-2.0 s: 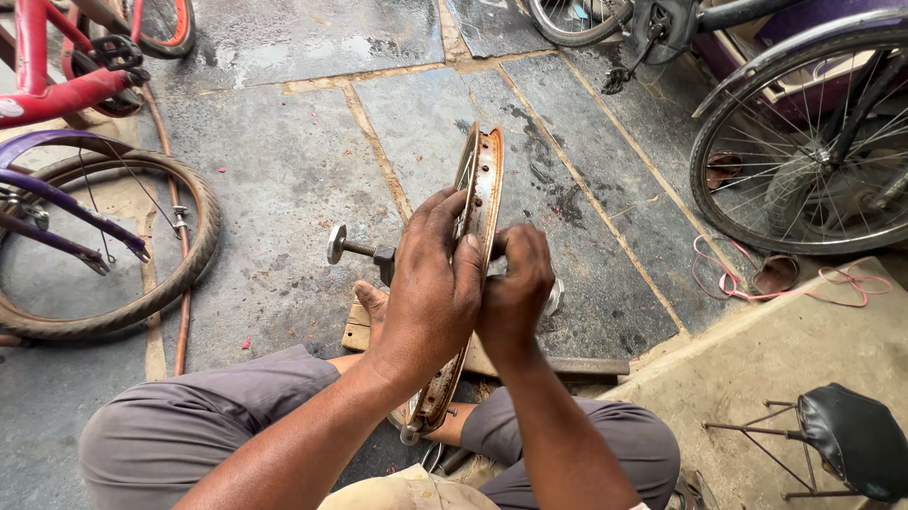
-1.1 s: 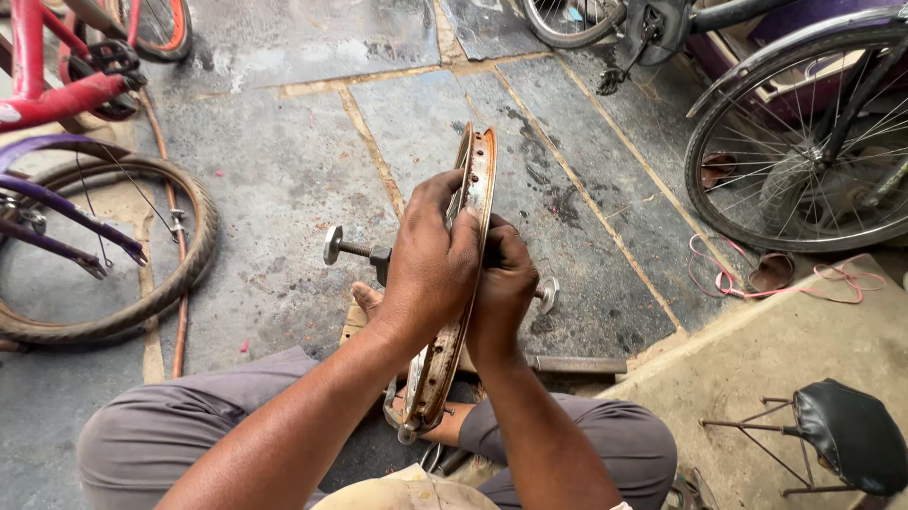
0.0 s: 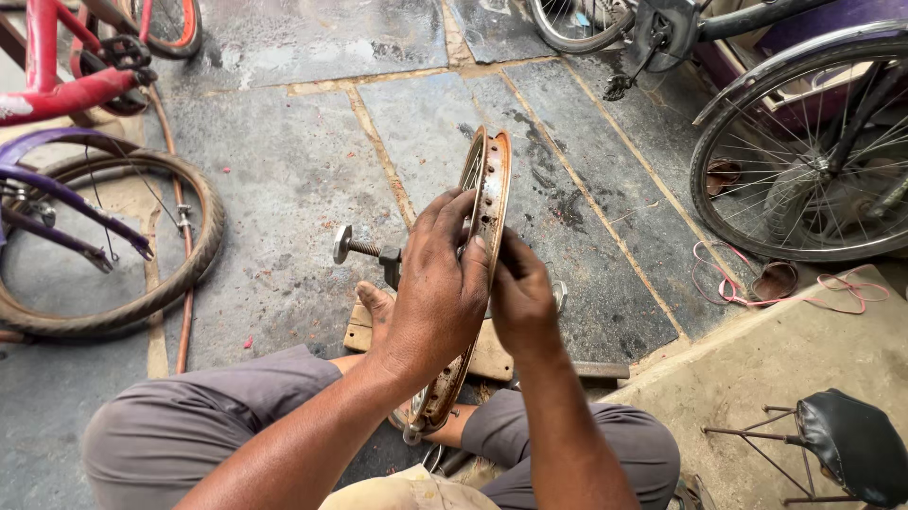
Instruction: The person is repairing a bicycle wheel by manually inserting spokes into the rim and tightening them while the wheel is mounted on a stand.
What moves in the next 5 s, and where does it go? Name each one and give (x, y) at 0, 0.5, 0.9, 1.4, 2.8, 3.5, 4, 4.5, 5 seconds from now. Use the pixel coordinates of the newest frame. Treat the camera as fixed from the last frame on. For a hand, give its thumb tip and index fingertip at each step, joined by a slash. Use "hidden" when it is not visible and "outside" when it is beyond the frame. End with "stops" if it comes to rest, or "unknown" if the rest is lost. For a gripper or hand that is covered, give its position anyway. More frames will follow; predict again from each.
right hand: (488, 250)/(470, 225) (491, 254)/(488, 233) (490, 248)/(484, 225) (475, 243)/(479, 235) (478, 292)/(473, 256) (475, 219)/(502, 236) (491, 234)/(492, 232) (479, 231)/(485, 230) (478, 254)/(474, 239)

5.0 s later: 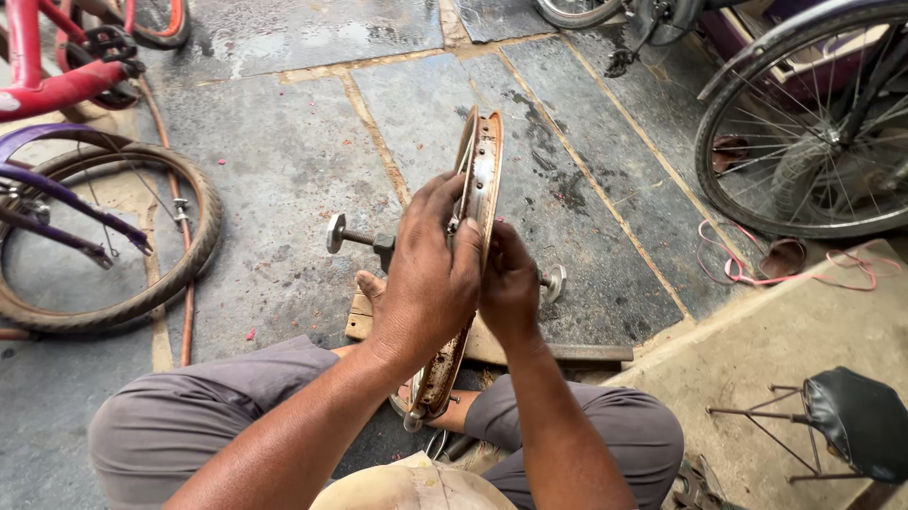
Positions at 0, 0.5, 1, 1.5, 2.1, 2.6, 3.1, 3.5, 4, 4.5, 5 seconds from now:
right hand: (473, 240)/(469, 225) (484, 233)/(461, 209) (471, 218)/(474, 222) (470, 224)/(485, 212) (479, 248)/(451, 248) (478, 256)/(477, 252) (472, 186)/(493, 203) (492, 205)/(481, 187) (480, 214)/(493, 214) (479, 214)/(460, 194) (467, 224)/(465, 207)

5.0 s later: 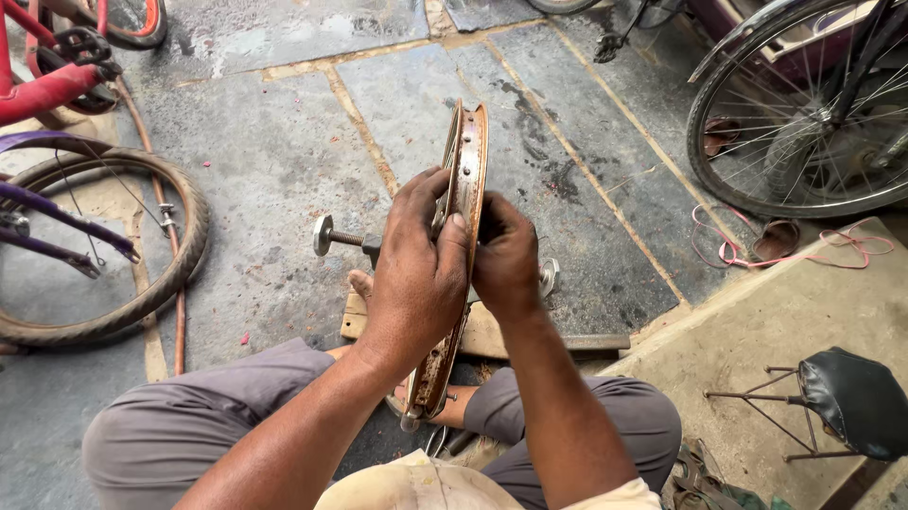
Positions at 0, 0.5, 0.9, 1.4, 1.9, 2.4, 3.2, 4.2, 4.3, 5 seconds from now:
right hand: (454, 220)/(452, 203) (458, 192)/(454, 181) (460, 239)/(474, 225) (468, 239)/(458, 208) (452, 219)/(472, 223) (462, 192)/(476, 187) (461, 228)/(451, 198) (459, 264)/(469, 242) (476, 256)/(462, 237) (464, 235)/(472, 240)

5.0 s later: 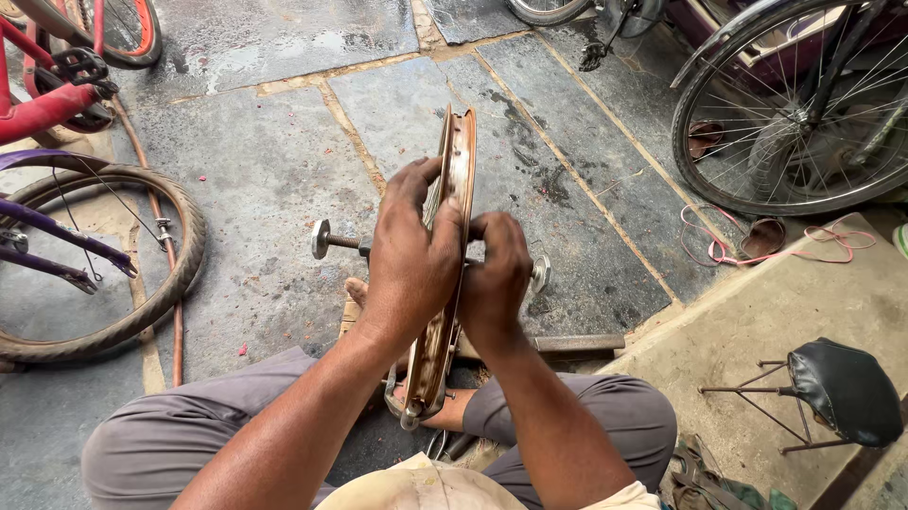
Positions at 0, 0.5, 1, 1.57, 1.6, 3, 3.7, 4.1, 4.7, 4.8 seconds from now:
small metal spoke wrench: hidden hidden hidden hidden hidden hidden hidden (479, 184) (477, 222) (477, 228)
left hand: (448, 201)/(434, 162) (448, 209)/(435, 170) (447, 210)/(437, 167) (442, 211)/(432, 168) (441, 211)/(431, 168) (440, 221)/(431, 176) (442, 218)/(431, 173) (443, 220)/(429, 176) stops
right hand: (458, 230)/(465, 235) (467, 203)/(474, 205) (461, 234)/(443, 214) (443, 252)/(443, 228) (440, 249)/(442, 230) (465, 232)/(452, 204) (451, 177)/(460, 178) (472, 200)/(482, 197) (455, 231)/(445, 198) (447, 231)/(447, 194)

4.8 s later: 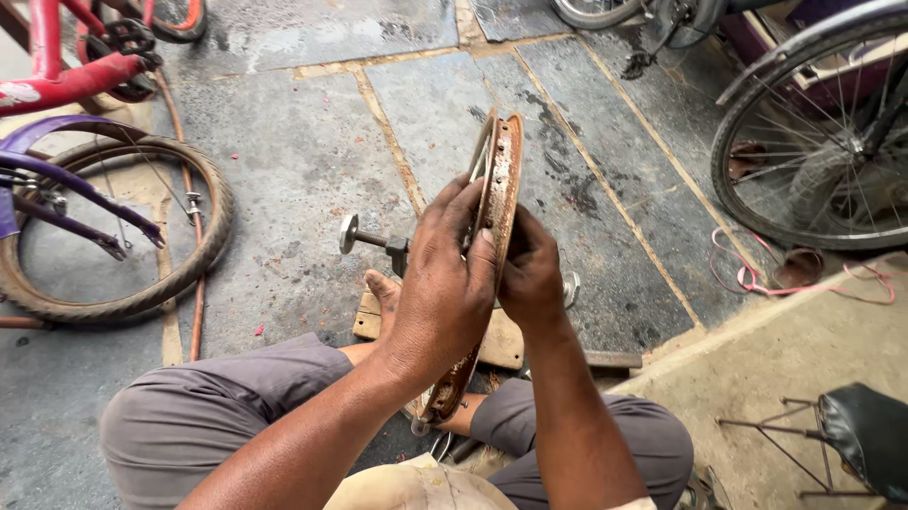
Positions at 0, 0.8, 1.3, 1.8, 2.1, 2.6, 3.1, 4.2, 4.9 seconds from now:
small metal spoke wrench: (514, 239) (507, 291) (512, 267) (518, 242) (521, 227) hidden hidden hidden hidden
left hand: (484, 235)/(474, 185) (486, 218)/(475, 173) (485, 214)/(476, 171) (492, 230)/(472, 173) (486, 232)/(474, 182) (486, 228)/(475, 183) (485, 233)/(477, 185) stops
right hand: (484, 239)/(486, 201) (478, 263)/(495, 250) (488, 264)/(482, 233) (489, 205)/(510, 219) (487, 211)/(504, 203) (486, 238)/(487, 222) (491, 246)/(483, 208) (481, 237)/(500, 224) (478, 225)/(503, 230)

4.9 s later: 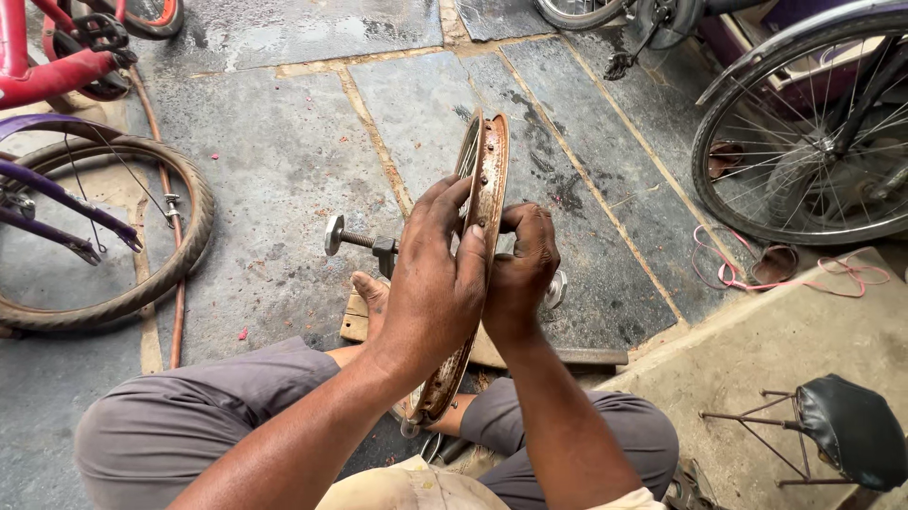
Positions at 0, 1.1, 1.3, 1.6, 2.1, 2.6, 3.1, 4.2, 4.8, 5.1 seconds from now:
right hand: (470, 223)/(495, 227) (490, 214)/(489, 202) (475, 230)/(467, 209) (497, 214)/(473, 196) (478, 233)/(475, 204) (478, 211)/(486, 202) (490, 233)/(464, 224) (494, 185)/(490, 179) (486, 207)/(471, 188) (476, 226)/(473, 195)

